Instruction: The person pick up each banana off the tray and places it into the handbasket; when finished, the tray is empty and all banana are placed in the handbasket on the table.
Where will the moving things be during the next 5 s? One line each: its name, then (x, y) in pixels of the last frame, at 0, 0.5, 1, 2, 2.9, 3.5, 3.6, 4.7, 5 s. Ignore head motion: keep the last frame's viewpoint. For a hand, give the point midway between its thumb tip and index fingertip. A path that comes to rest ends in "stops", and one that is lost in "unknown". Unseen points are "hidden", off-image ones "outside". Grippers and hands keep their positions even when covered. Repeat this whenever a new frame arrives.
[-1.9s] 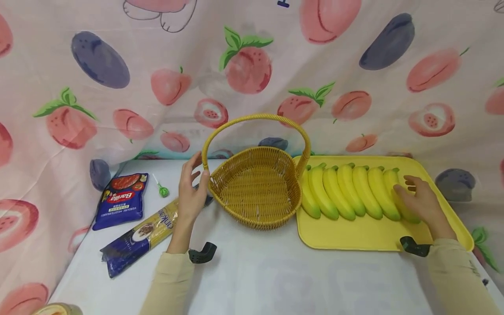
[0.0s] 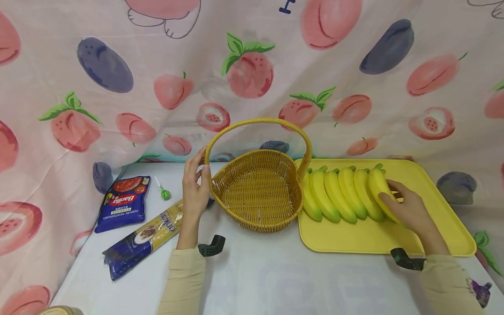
yellow banana: (381, 193) (365, 195) (347, 201) (314, 202) (281, 188) (257, 186) (254, 187) (236, 205) (235, 205)
right hand: (383, 186) (368, 191) (350, 200) (318, 204) (284, 186) (258, 178) (256, 180) (236, 201) (235, 201)

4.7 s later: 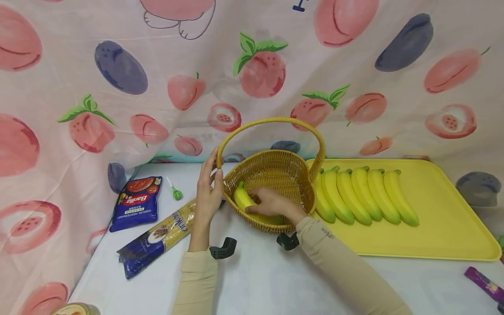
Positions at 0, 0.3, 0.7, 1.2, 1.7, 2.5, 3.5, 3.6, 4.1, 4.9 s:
right hand: (247, 202) (246, 202) (252, 195) (265, 190) (285, 188) (334, 179) (388, 175) (395, 176) (404, 184) (397, 188)

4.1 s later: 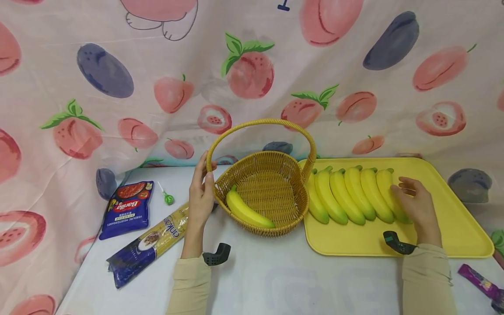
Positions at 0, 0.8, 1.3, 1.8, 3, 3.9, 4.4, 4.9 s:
yellow banana: (389, 197) (388, 194) (390, 193) (389, 189) (372, 184) (347, 189) (333, 196) (314, 199)
right hand: (397, 182) (390, 187) (392, 185) (393, 181) (374, 176) (352, 186) (341, 197) (324, 201)

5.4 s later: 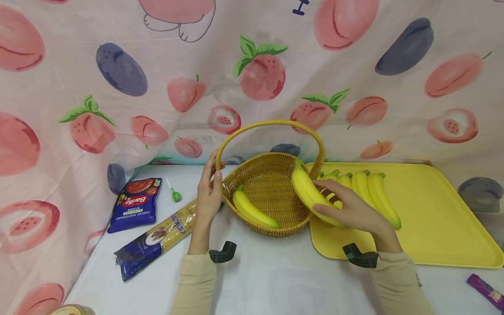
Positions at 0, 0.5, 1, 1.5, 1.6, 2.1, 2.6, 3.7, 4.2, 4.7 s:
yellow banana: (310, 195) (294, 194) (281, 194) (273, 195) (271, 196) (264, 200) (264, 204) stops
right hand: (315, 195) (294, 190) (279, 188) (270, 186) (268, 186) (260, 192) (259, 196) (267, 187) (285, 188) (306, 189)

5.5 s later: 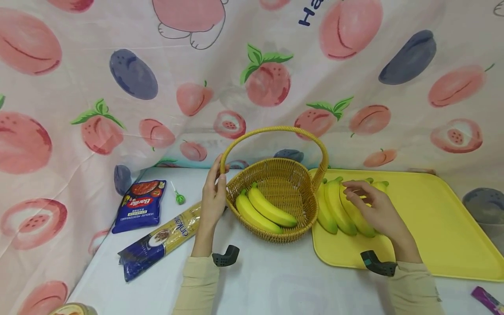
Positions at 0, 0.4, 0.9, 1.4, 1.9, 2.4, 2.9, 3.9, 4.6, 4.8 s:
yellow banana: (380, 188) (380, 188) (380, 188) (380, 188) (380, 207) (382, 205) (379, 201) (355, 197) (339, 199) (336, 197)
right hand: (345, 190) (363, 187) (383, 190) (384, 194) (384, 198) (387, 194) (386, 192) (371, 189) (356, 191) (353, 191)

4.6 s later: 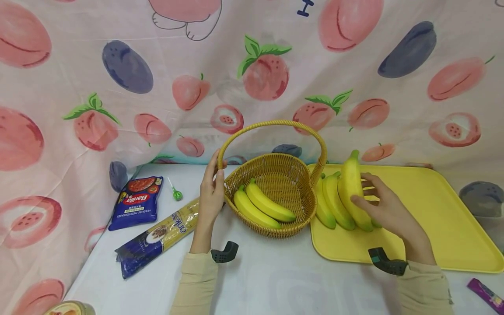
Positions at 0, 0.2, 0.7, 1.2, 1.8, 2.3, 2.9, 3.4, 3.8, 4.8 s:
yellow banana: (353, 190) (350, 188) (342, 189) (324, 193) (301, 189) (286, 182) (276, 183) (275, 193) stops
right hand: (355, 186) (352, 186) (344, 191) (330, 199) (305, 192) (288, 182) (274, 179) (271, 188) (271, 188) (288, 184)

